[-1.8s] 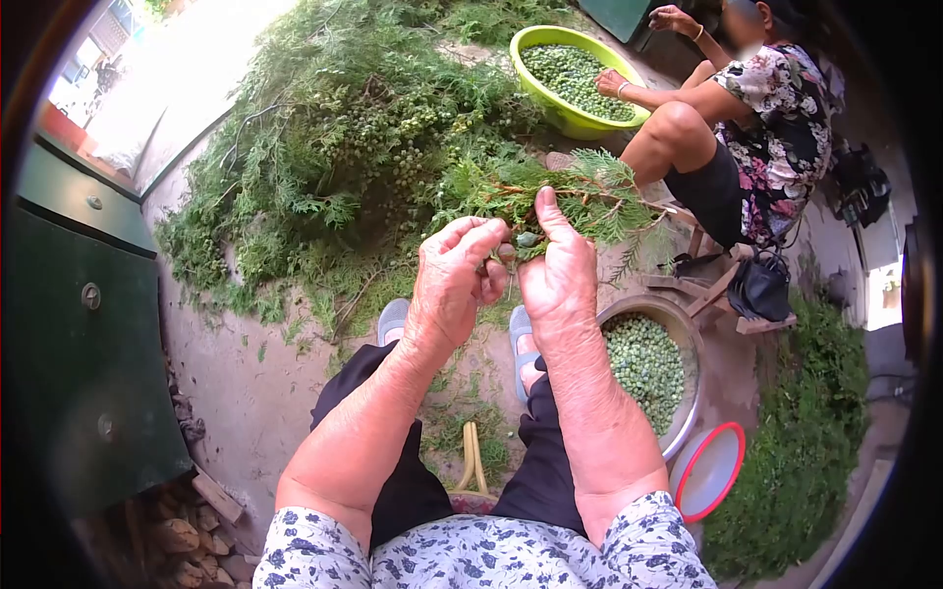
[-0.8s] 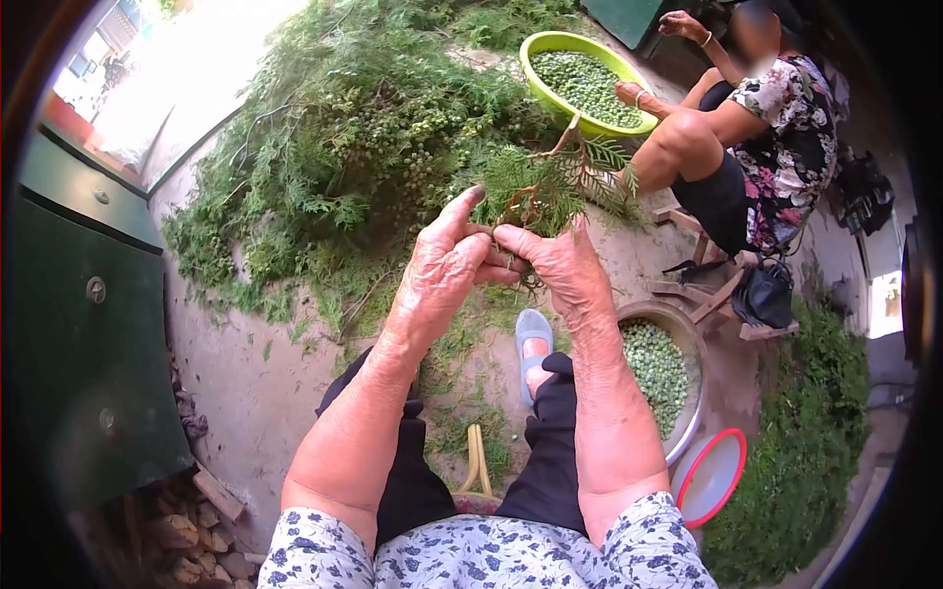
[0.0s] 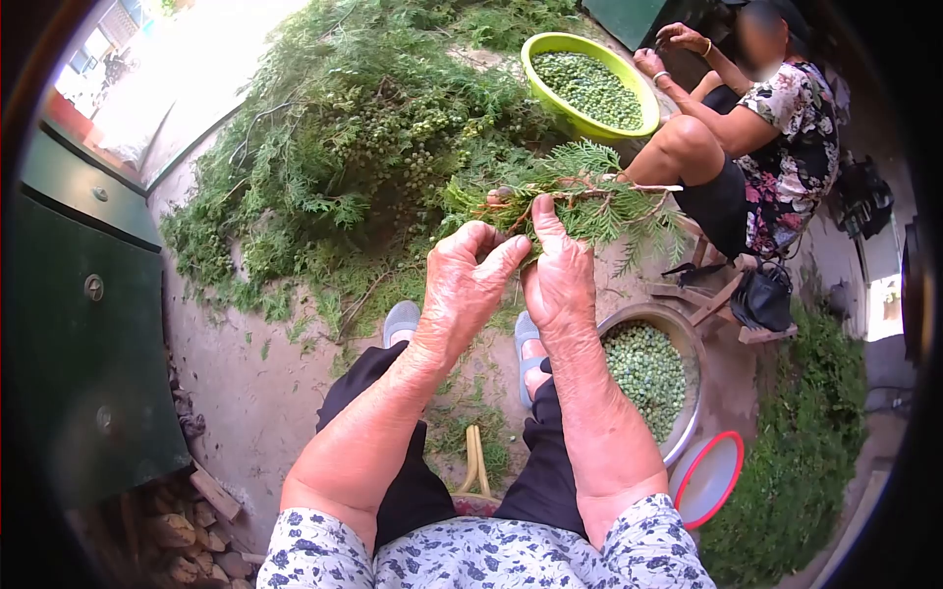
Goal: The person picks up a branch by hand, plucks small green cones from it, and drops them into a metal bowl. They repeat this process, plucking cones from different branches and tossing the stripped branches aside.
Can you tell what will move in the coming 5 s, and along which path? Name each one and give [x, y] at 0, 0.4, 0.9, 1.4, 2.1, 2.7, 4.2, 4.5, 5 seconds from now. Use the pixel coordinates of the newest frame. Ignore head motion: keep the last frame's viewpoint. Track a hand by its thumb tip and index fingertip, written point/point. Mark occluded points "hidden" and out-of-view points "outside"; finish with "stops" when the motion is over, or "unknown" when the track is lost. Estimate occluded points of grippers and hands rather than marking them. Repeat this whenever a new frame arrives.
small cypress sprig: [557, 203] [560, 206] [564, 206] [537, 220] [556, 216] [573, 212] [537, 217] [560, 207] [540, 212]
handful of green cones: hidden hidden hidden hidden [508, 297] [510, 296] hidden [479, 293] [488, 306]
left hand: [522, 242]/[509, 254] [521, 242]/[514, 260] [484, 219]/[481, 215] [509, 235]/[510, 244] [528, 245]/[526, 265] [529, 255]/[529, 251] [511, 251]/[513, 256] [493, 254]/[497, 247] [519, 259]/[514, 264]
right hand: [552, 197]/[536, 183] [548, 199]/[530, 193] [576, 186]/[552, 175] [558, 200]/[532, 194] [583, 198]/[550, 186] [600, 191]/[568, 182] [563, 201]/[528, 192] [582, 191]/[557, 178] [557, 193]/[533, 183]

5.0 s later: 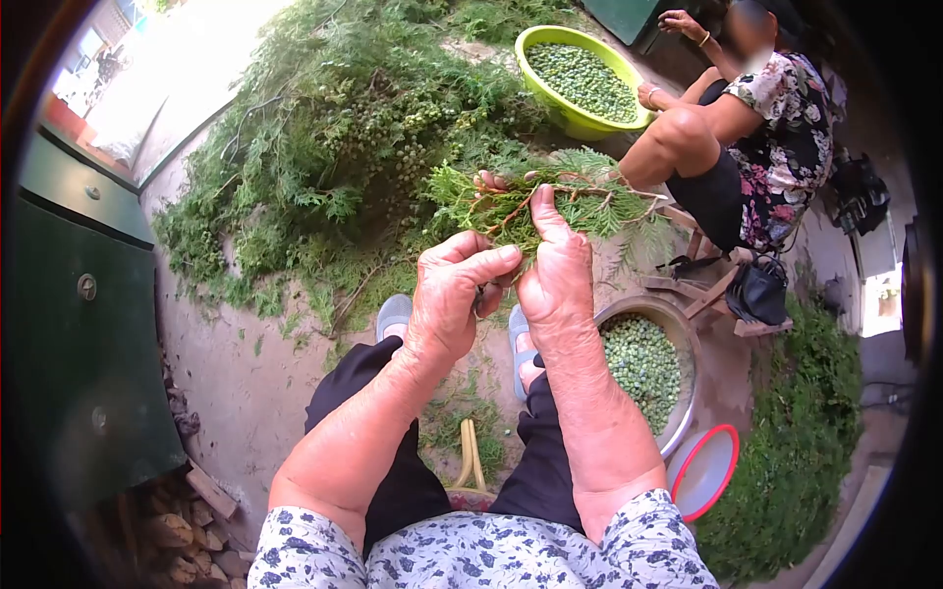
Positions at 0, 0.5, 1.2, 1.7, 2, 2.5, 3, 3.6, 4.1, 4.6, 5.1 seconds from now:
small cypress sprig: [533, 203] [541, 211] [565, 194] [459, 254] [425, 246] [454, 347] hidden hidden hidden hidden hidden
forked leafy cypress branch: [382, 264] [382, 264] [382, 264] [382, 264] [382, 264] [382, 264] [382, 264] [382, 264] [359, 262] [351, 261] [291, 239]
handful of green cones: [480, 299] [452, 243] hidden hidden hidden hidden hidden hidden hidden hidden hidden
left hand: [513, 251]/[507, 256] [413, 198]/[448, 202] [532, 207]/[501, 166] [415, 195]/[415, 188] [360, 199]/[354, 198] [438, 323]/[437, 313] [206, 217]/[242, 135] [351, 364]/[348, 353] [335, 306]/[329, 308] [328, 311]/[329, 311] [299, 323]/[299, 320]
right hand: [551, 183]/[526, 173] [528, 206]/[522, 208] [530, 233]/[527, 195] [474, 291]/[464, 262] [536, 227]/[528, 224] [535, 234]/[528, 230] [568, 220]/[567, 207] [544, 229]/[542, 217] [523, 236]/[521, 223] [485, 244]/[484, 235] [393, 289]/[393, 289]

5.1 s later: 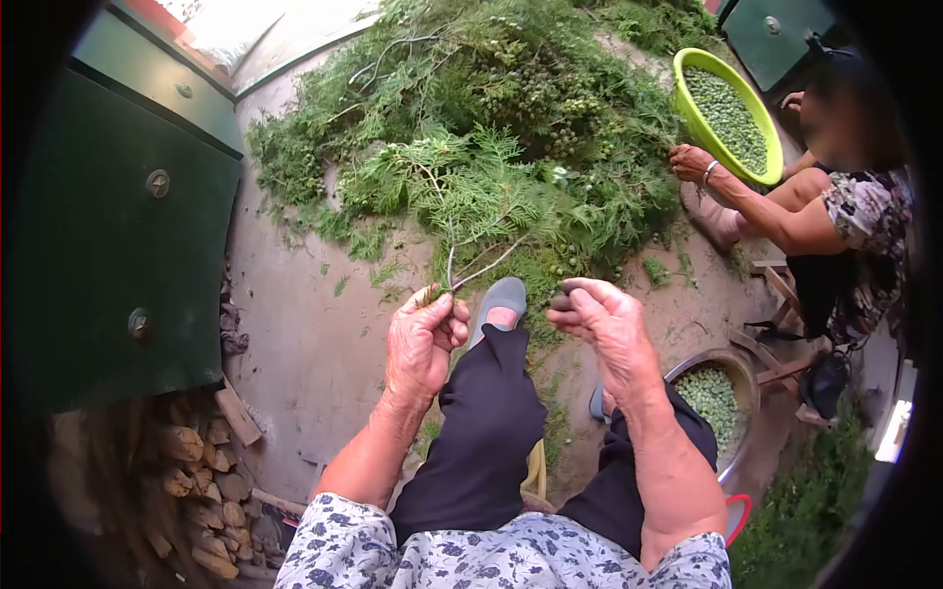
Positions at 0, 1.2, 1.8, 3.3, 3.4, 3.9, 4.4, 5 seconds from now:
forked leafy cypress branch: [471, 199] [694, 252] [702, 247] [665, 230] [661, 232] [660, 232] [680, 227] [686, 234]
left hand: [442, 293]/[441, 289] [619, 323]/[614, 330] [663, 298]/[651, 295] [557, 132]/[551, 120] [578, 139]/[578, 136] [594, 161]/[594, 172] [640, 206]/[629, 208] [586, 177]/[575, 174]
right hand: [577, 291]/[565, 288] [728, 267]/[712, 276] [715, 267]/[694, 240] [690, 272]/[666, 274] [677, 273]/[656, 276] [672, 280]/[654, 280] [698, 266]/[668, 268] [713, 280]/[684, 281]

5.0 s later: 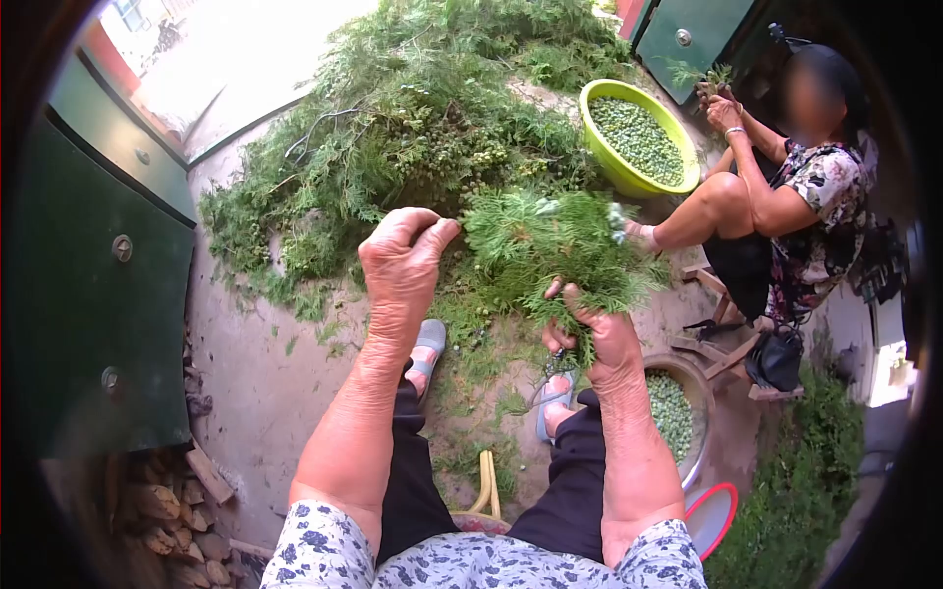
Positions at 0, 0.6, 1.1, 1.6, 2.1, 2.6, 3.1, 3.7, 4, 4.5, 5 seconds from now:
forked leafy cypress branch: [557, 255] [545, 261] [558, 274] [548, 295] [568, 282] [579, 261] [582, 259] [590, 269] [583, 272] [584, 281] [581, 281]
handful of green cones: hidden hidden [426, 239] [424, 232] [422, 225] [419, 217] [446, 227] [451, 247] [453, 256] stops
left hand: [449, 226]/[440, 225] [486, 238]/[491, 215] [425, 192]/[429, 209] [497, 242]/[501, 251] [504, 246]/[505, 235] [396, 198]/[410, 187] [436, 200]/[450, 187] [531, 258]/[525, 249] [467, 215]/[468, 222] [521, 261]/[523, 238] [472, 218]/[475, 221]
right hand: [571, 287]/[551, 294] [567, 283]/[541, 298] [563, 319]/[551, 325] [558, 339]/[543, 312] [566, 324]/[550, 302] [585, 296]/[576, 308] [581, 300]/[571, 302] [569, 305]/[561, 314] [573, 318]/[567, 311] [560, 330]/[556, 312] [563, 330]/[561, 310]

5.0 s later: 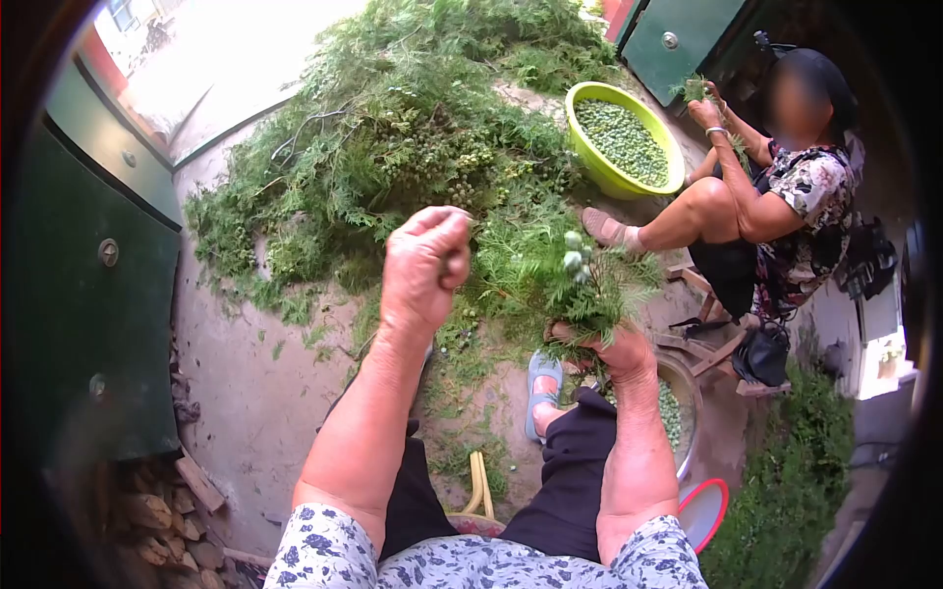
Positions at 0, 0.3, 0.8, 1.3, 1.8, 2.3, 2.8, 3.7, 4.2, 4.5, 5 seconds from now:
forked leafy cypress branch: [572, 283] [567, 294] [559, 303] [562, 303] [557, 299] [561, 280] [590, 256] [675, 261] [628, 247] [579, 226] [557, 252]
left hand: [465, 221]/[467, 224] [461, 222]/[466, 214] [518, 258]/[528, 266] [522, 262]/[535, 264] [531, 261]/[540, 268] [451, 214]/[459, 224] [426, 223]/[447, 236] [611, 342]/[615, 340] [612, 269]/[582, 238] [576, 245]/[573, 234] [553, 249]/[548, 228]
right hand: [555, 331]/[551, 311] [554, 341]/[551, 327] [562, 352]/[555, 317] [558, 346]/[552, 316] [551, 341]/[546, 316] [569, 325]/[567, 313] [595, 272]/[579, 274] [670, 303]/[659, 303] [610, 270]/[631, 245] [557, 294]/[606, 242] [525, 308]/[526, 283]

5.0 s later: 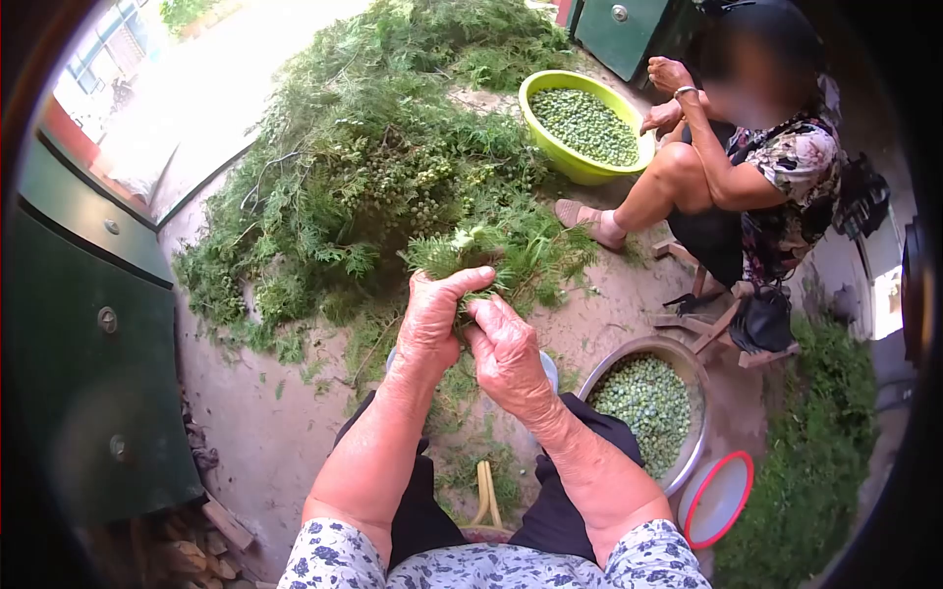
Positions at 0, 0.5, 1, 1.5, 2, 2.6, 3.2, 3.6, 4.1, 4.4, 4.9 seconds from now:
forked leafy cypress branch: [494, 268] [473, 263] [467, 273] [483, 302] [500, 318] [494, 315] [498, 318] [496, 314] [501, 324] [490, 316] [472, 278]
handful of green cones: hidden hidden hidden hidden hidden hidden hidden [561, 267] [550, 273] [545, 276] [694, 348]
left hand: [487, 267]/[482, 244] [437, 254]/[443, 246] [442, 251]/[443, 241] [483, 277]/[480, 265] [525, 314]/[521, 305] [479, 286]/[471, 280] [507, 296]/[504, 294] [502, 295]/[502, 294] [506, 292]/[501, 287] [480, 274]/[479, 269] [405, 245]/[412, 262]
right hand: [471, 330]/[466, 306] [555, 263]/[558, 247] [536, 254]/[540, 236] [614, 233]/[612, 223] [514, 277]/[513, 263] [572, 240]/[563, 235] [530, 268]/[517, 268] [575, 249]/[562, 248] [531, 261]/[514, 275] [560, 253]/[541, 256] [700, 339]/[698, 326]

